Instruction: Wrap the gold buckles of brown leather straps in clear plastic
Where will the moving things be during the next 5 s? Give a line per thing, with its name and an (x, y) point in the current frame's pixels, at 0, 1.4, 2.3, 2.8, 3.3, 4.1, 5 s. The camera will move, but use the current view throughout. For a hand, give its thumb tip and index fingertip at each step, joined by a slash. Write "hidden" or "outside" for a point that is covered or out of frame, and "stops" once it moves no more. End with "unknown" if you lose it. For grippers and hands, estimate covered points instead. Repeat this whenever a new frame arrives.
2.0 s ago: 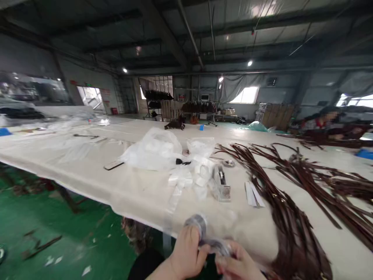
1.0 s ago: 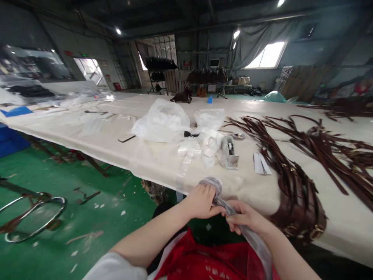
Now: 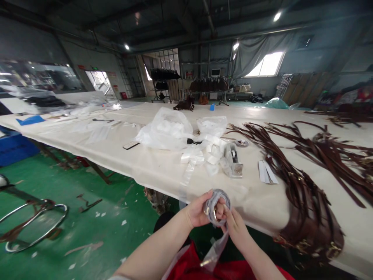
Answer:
coiled strap in clear plastic: (218, 208) (228, 261) (228, 255) hidden hidden (222, 264) (223, 264)
white paper strip: hidden hidden hidden hidden hidden (263, 215) (246, 243)
left hand: (212, 189)/(224, 205) (228, 230)/(227, 218) (225, 245)/(227, 252) unknown
right hand: (220, 208)/(213, 208) (230, 255)/(236, 260) unknown

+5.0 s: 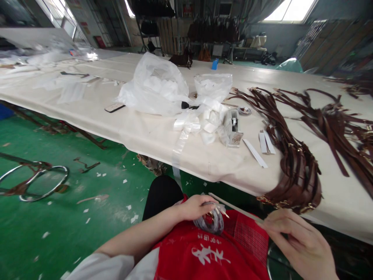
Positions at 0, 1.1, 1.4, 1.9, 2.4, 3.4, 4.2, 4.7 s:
white paper strip: (236, 208) (215, 209) (213, 203) (215, 199) (220, 217) (225, 204) (218, 220) (218, 215)
tan-backed paper strip: hidden hidden hidden hidden (260, 149) (260, 158) stops
left hand: (217, 207)/(218, 208) (214, 205)/(220, 206) (215, 204)/(213, 210) (214, 201)/(213, 208) (213, 201)/(218, 203) (211, 201)/(215, 204) (212, 200)/(216, 208) (222, 211)/(216, 217)
right hand: (266, 227)/(265, 232) (221, 223)/(219, 207) (221, 217)/(217, 203) (222, 210)/(213, 202) (268, 156)/(270, 151) (235, 216)/(240, 231) (218, 219)/(218, 224) (220, 202)/(221, 209)

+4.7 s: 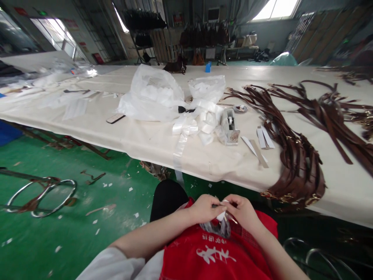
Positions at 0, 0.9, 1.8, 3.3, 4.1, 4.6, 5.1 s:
coiled strap in clear plastic: (217, 225) (219, 223) (217, 220) (226, 222) (210, 198) (208, 188) (213, 183)
white paper strip: (222, 213) (221, 210) hidden (223, 220) (213, 189) (209, 180) (206, 184)
left hand: (226, 209)/(221, 216) (221, 208)/(217, 203) (225, 225)/(218, 220) (227, 235)/(220, 230) (214, 197)/(218, 193) (210, 178)/(214, 180) (207, 186)/(216, 189)
right hand: (223, 201)/(225, 208) (221, 204)/(223, 213) (223, 210)/(221, 215) (222, 214)/(223, 218) (228, 209)/(211, 194) (223, 194)/(213, 184) (233, 127)/(234, 131)

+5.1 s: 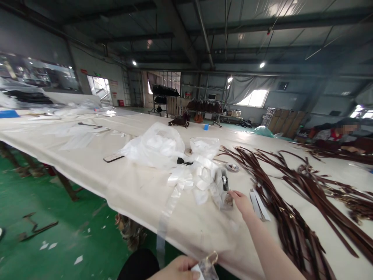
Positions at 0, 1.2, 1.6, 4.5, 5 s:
coiled strap in clear plastic: (206, 270) outside outside (246, 177) (246, 177)
clear plastic sleeve: (167, 213) (167, 213) (167, 213) (200, 248) (187, 267)
left hand: (199, 276)/outside (208, 273)/(207, 275) (201, 255)/(200, 276) outside (198, 233)/(196, 231)
right hand: (228, 188)/(229, 192) (205, 275)/outside (202, 277)/outside unknown

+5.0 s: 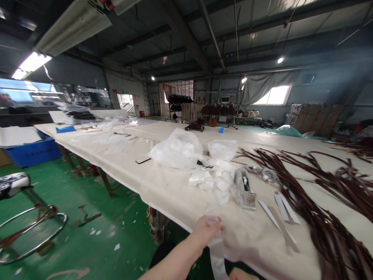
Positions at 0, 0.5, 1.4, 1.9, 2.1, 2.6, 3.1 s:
clear plastic sleeve: (216, 245) (227, 258) (234, 268) (237, 265) (238, 268) (240, 273) (244, 266)
left hand: (223, 221)/(220, 223) (226, 231)/(238, 238) (239, 257)/(233, 263) outside outside outside outside

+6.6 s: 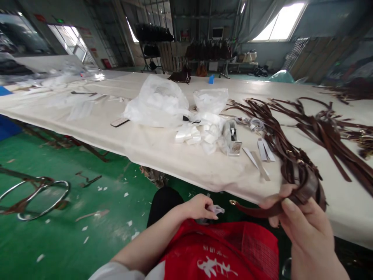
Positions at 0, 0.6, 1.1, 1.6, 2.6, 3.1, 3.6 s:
brown leather strap with gold buckle: (280, 207) (269, 204) (266, 204) (266, 206) (244, 189) (245, 190) (239, 192)
left hand: (218, 221)/(211, 217) (218, 226)/(212, 221) (217, 227)/(211, 222) (218, 229)/(212, 223) (220, 200)/(221, 219) (224, 209)/(218, 217) (226, 209)/(219, 219)
right hand: (287, 202)/(285, 195) (269, 198)/(270, 193) (267, 199)/(267, 193) (265, 199)/(266, 194) (238, 190)/(227, 191) (241, 192)/(232, 193) (242, 189)/(240, 199)

